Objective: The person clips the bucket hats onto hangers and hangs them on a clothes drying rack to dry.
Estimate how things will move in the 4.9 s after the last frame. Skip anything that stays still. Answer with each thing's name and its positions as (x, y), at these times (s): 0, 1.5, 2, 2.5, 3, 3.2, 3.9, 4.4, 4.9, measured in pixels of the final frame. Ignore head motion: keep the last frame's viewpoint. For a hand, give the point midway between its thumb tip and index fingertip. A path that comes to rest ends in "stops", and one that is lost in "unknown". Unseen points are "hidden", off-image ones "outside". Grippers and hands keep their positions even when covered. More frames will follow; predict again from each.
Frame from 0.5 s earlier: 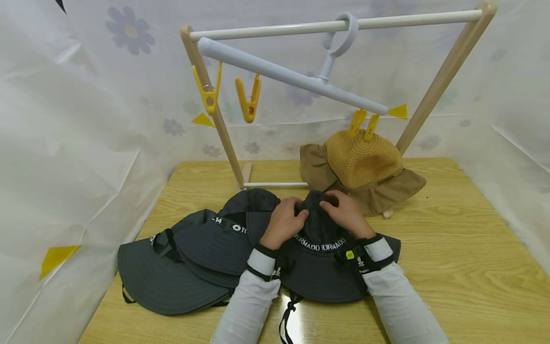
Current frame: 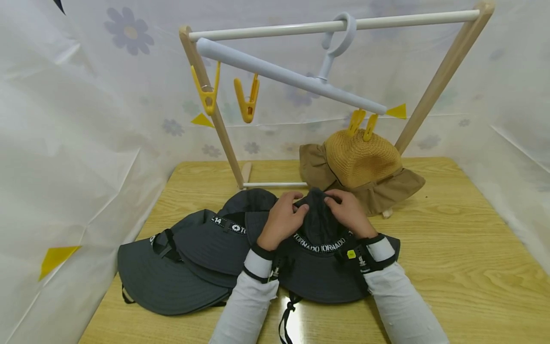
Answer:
black bucket hat with lettered band: (321, 247) (324, 253) (326, 262) (324, 262) (326, 266) (327, 265) (320, 256) (317, 256) (306, 252)
left hand: (308, 199) (322, 190) (319, 199) (317, 208) (317, 211) (317, 210) (312, 208) (309, 207) (302, 205)
right hand: (328, 196) (336, 201) (337, 203) (333, 204) (334, 204) (335, 204) (330, 201) (337, 193) (348, 182)

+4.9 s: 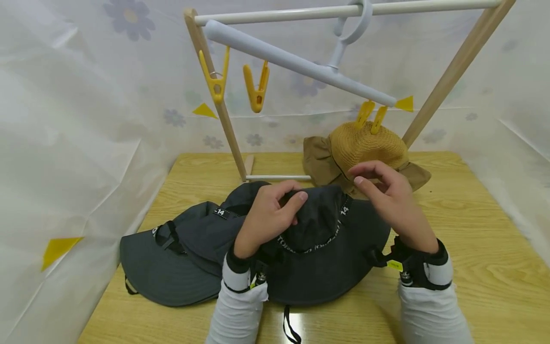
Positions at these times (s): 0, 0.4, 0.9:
left hand: (310, 198) (302, 197) (299, 197)
right hand: (356, 176) (367, 158) (367, 147)

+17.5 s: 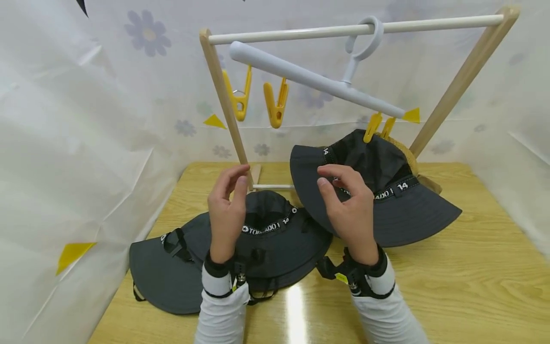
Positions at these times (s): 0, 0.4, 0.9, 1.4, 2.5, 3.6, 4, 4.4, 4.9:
left hand: (250, 172) (245, 171) (245, 172) (242, 171) (246, 176) (250, 192) (249, 197) stops
right hand: (323, 175) (305, 171) (294, 175) (281, 184) (277, 189) (278, 197) (278, 203) stops

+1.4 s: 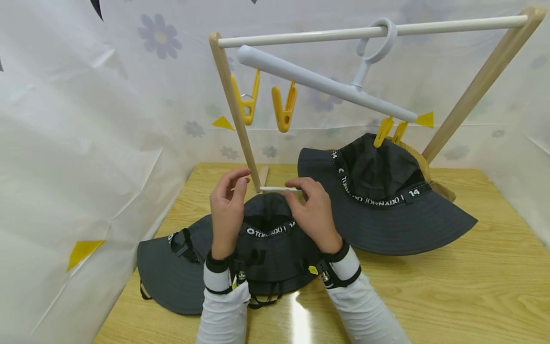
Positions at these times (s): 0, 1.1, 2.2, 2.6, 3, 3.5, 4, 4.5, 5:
black bucket hat with lettered band: (267, 239) (267, 239) (267, 238) (267, 239) (267, 239) (267, 241) (258, 239) (247, 248) (256, 260)
left hand: (249, 174) (253, 178) (257, 194) (256, 199) (258, 201) (259, 200) (248, 193) (232, 200) (243, 207)
right hand: (288, 188) (284, 193) (285, 200) (284, 206) (283, 209) (281, 209) (278, 201) (270, 199) (267, 210)

